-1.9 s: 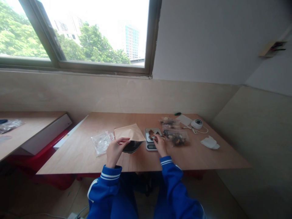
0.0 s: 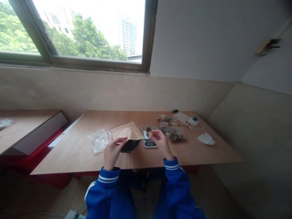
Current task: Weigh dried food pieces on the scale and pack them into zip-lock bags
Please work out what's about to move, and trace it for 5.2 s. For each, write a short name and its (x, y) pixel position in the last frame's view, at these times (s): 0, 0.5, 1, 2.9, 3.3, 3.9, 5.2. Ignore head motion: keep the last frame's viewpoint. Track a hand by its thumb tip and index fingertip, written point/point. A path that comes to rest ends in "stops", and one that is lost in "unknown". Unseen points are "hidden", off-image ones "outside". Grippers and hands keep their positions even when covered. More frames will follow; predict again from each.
brown dried food slice: (150, 134) (153, 128) (154, 129) hidden hidden hidden hidden
left hand: (127, 140)/(127, 139) (127, 140)/(126, 139) (130, 140)/(129, 139) (134, 146)/(133, 144) (131, 143)/(130, 141) (128, 141)/(127, 139) (128, 145)/(127, 143)
right hand: (150, 137)/(151, 133) (153, 126)/(153, 126) (159, 134)/(158, 133) (125, 144)/(120, 143) (129, 152)/(129, 151) (159, 130)/(158, 127) unknown

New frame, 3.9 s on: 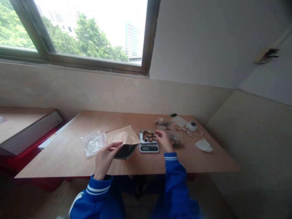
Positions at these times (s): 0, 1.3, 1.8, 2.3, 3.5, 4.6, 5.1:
left hand: (122, 146)/(121, 143) (122, 150)/(122, 148) (124, 154)/(124, 151) (124, 151)/(124, 149) (116, 149)/(116, 147) (117, 147)/(117, 144) (97, 149)/(96, 149)

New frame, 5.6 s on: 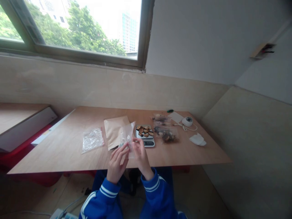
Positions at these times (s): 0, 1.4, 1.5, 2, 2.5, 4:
clear zip-lock bag: (128, 139) (133, 136) (132, 136) (133, 140) (130, 143) (131, 145)
left hand: (127, 157)/(129, 150) (128, 136)/(127, 133) (128, 136)/(128, 133) (131, 142)/(129, 137) (126, 142)/(125, 140) (127, 144)/(125, 142)
right hand: (134, 143)/(133, 140) (152, 135)/(151, 131) (152, 135)/(150, 132) (151, 129)/(149, 126) (149, 131)/(144, 127) (149, 130)/(149, 128)

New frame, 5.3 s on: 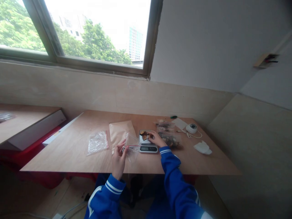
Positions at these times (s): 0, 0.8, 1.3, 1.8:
right hand: (149, 139)/(147, 133) (153, 135)/(150, 134) (151, 138)/(147, 132) (152, 136)/(149, 133)

